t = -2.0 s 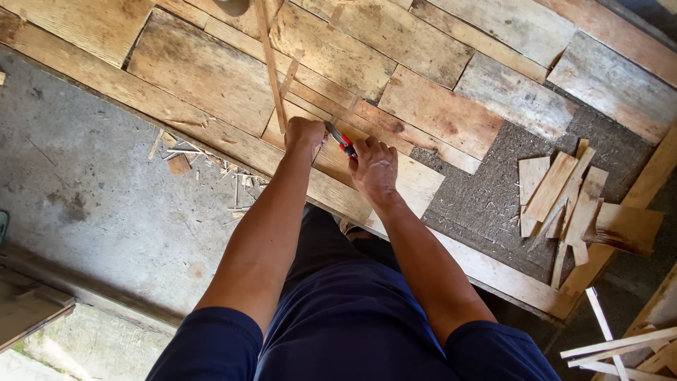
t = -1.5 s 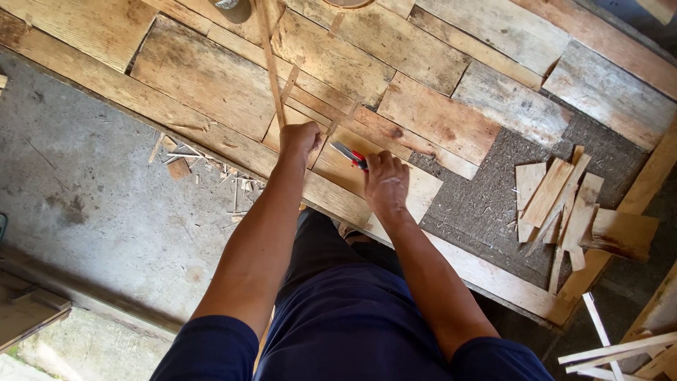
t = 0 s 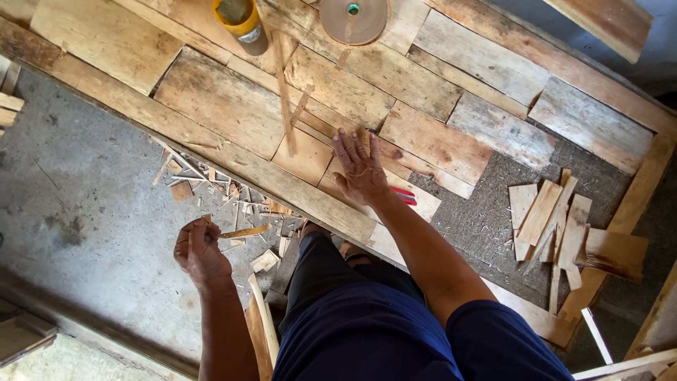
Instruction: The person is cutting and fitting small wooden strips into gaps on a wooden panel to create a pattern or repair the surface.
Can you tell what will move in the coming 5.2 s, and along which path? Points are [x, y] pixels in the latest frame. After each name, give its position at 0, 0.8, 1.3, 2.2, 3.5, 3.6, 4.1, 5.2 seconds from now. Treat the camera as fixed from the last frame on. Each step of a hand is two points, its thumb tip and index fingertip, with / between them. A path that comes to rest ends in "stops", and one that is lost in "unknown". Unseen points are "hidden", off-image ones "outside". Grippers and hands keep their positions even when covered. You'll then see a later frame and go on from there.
red utility knife: [401, 196] [374, 187] [432, 192] [455, 186] [469, 76] [458, 59] [441, 35] [421, 39]
strip of brown paper tape: [241, 233] [288, 197] [389, 192] [421, 180] [432, 110] [424, 100] [417, 74] [404, 77]
left hand: [199, 222]/[202, 224] [303, 185]/[301, 180] [394, 192]/[392, 191] [426, 186]/[426, 175] [430, 115]/[428, 115] [421, 107]/[418, 110] [413, 85]/[407, 94] [403, 83]/[393, 93]
right hand: [334, 175]/[336, 136] [387, 196]/[386, 190] [410, 193]/[412, 186] [438, 188]/[445, 188] [452, 96]/[457, 93] [445, 82]/[450, 81] [428, 58]/[438, 56] [414, 58]/[425, 57]

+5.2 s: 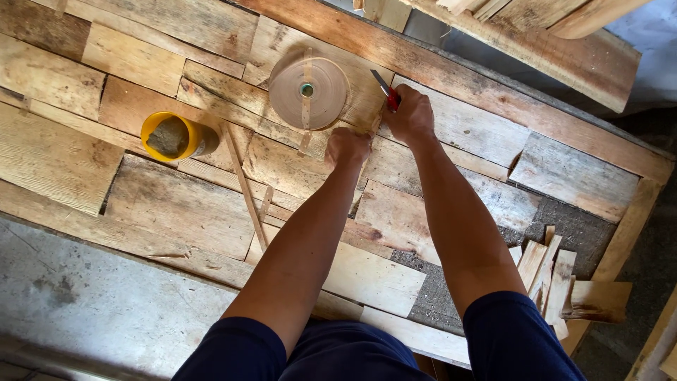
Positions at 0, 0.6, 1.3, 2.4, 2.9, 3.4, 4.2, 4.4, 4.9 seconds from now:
red utility knife: [387, 92] [385, 91] [392, 89] [399, 88] [403, 92] [401, 138] [397, 145] stops
strip of brown paper tape: [373, 129] [374, 129] [375, 126] [378, 129] [376, 129] [354, 165] [361, 175] stops
left hand: [374, 133]/[364, 145] [373, 131]/[359, 146] [373, 128]/[358, 144] [381, 126]/[360, 149] [377, 134]/[361, 151] [366, 135]/[365, 140] [368, 132]/[368, 132] stops
right hand: [382, 110]/[395, 107] [385, 108]/[393, 104] [390, 105]/[399, 100] [377, 114]/[404, 101] [388, 110]/[405, 97] [409, 148]/[409, 131] [400, 155]/[402, 139] [398, 153]/[400, 144] [397, 155]/[399, 144]

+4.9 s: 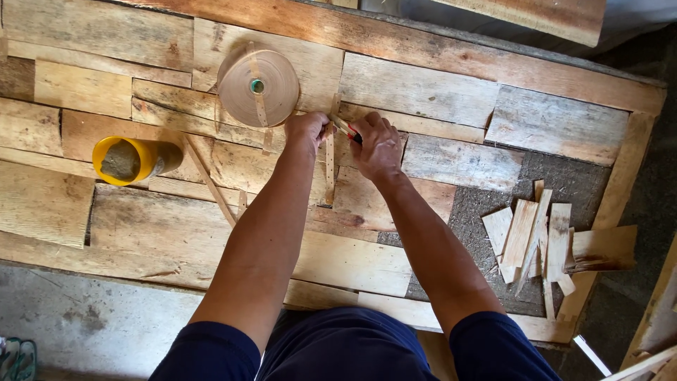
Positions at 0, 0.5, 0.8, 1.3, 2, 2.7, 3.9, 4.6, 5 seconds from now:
red utility knife: [348, 130] [349, 137] [360, 147] [424, 241] [458, 271] [474, 278] stops
strip of brown paper tape: [329, 166] [330, 169] [330, 160] [253, 180] [312, 258] [438, 315] [381, 327] [342, 310] [333, 304]
left hand: [327, 119]/[328, 119] [327, 121]/[327, 121] [322, 118]/[326, 121] [244, 161]/[243, 166] [303, 248]/[305, 249] [434, 316]/[432, 316] [380, 322]/[380, 327] [328, 292]/[338, 282] [327, 301]/[329, 283]
right hand: [355, 140]/[354, 128] [357, 144]/[356, 132] [364, 149]/[364, 140] [438, 250]/[436, 245] [466, 285]/[476, 271] [447, 325]/[447, 301] [390, 336]/[386, 313] [350, 330]/[349, 333] [340, 318]/[343, 315]

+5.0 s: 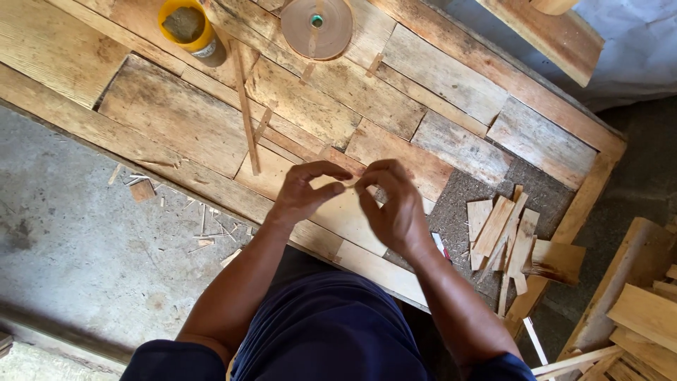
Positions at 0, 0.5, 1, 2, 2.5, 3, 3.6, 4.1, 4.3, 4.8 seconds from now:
strip of brown paper tape: [350, 185] [363, 143] [362, 124] [362, 125] [361, 125] [363, 127] [362, 129] [352, 148] [349, 152] [352, 145]
left hand: [343, 188]/[347, 177] [366, 137]/[364, 144] [364, 123]/[357, 139] [358, 128]/[354, 139] [355, 138]/[338, 140] [354, 130]/[329, 144] [360, 128]/[355, 144] [358, 120]/[356, 137] [358, 123]/[357, 131] [365, 121]/[361, 132]
right hand: [358, 191]/[361, 188] [380, 113]/[383, 115] [367, 115]/[370, 113] [367, 114]/[369, 113] [367, 112]/[369, 111] [372, 112]/[377, 105] [366, 106]/[383, 106] [364, 121]/[380, 101] [367, 122]/[379, 104] [368, 125]/[378, 103]

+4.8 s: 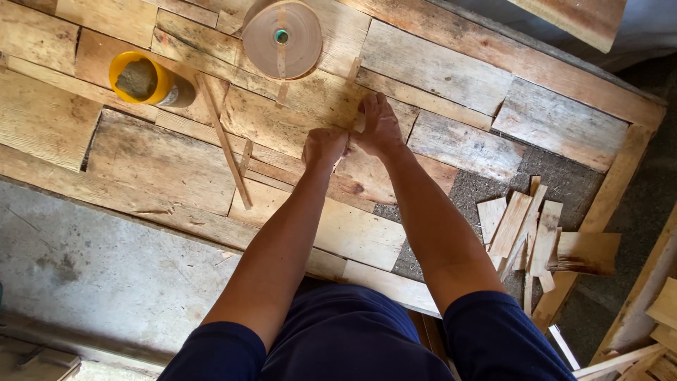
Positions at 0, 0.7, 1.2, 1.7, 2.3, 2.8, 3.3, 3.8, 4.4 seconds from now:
red utility knife: hidden hidden [459, 269] [458, 274] [393, 191] [363, 152] stops
left hand: [349, 134]/[347, 147] [344, 133]/[343, 138] [344, 128]/[341, 131] [342, 127]/[341, 128] stops
right hand: [353, 137]/[362, 110] [371, 142]/[370, 117] [444, 261]/[470, 244] [459, 280]/[471, 264] [405, 184]/[409, 174] [384, 155]/[385, 137] [380, 156]/[379, 141] stops

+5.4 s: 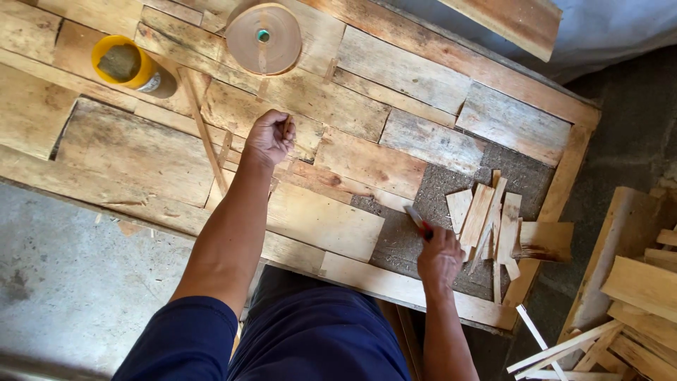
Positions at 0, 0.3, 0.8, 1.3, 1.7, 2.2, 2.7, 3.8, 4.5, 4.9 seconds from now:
red utility knife: [420, 223] [429, 234] hidden hidden hidden [445, 259] stops
strip of brown paper tape: [287, 127] [226, 160] [235, 302] [242, 313] [202, 309] [241, 308] [276, 310] [111, 298] [21, 226] [71, 188]
left hand: [286, 113]/[287, 119] [216, 148]/[221, 155] [188, 296]/[199, 297] [197, 310]/[204, 312] [165, 316]/[176, 311] [239, 306]/[242, 303] [282, 319]/[278, 318] [102, 269]/[138, 255] [45, 226]/[51, 218] [65, 194]/[74, 199]
right hand: [426, 240]/[432, 231] [430, 243]/[448, 231] [325, 120]/[339, 121] [322, 125]/[335, 121] [337, 136]/[343, 122] [321, 207]/[314, 200] [286, 315]/[271, 299] [115, 309]/[93, 319] [8, 217]/outside [63, 168]/[40, 151]

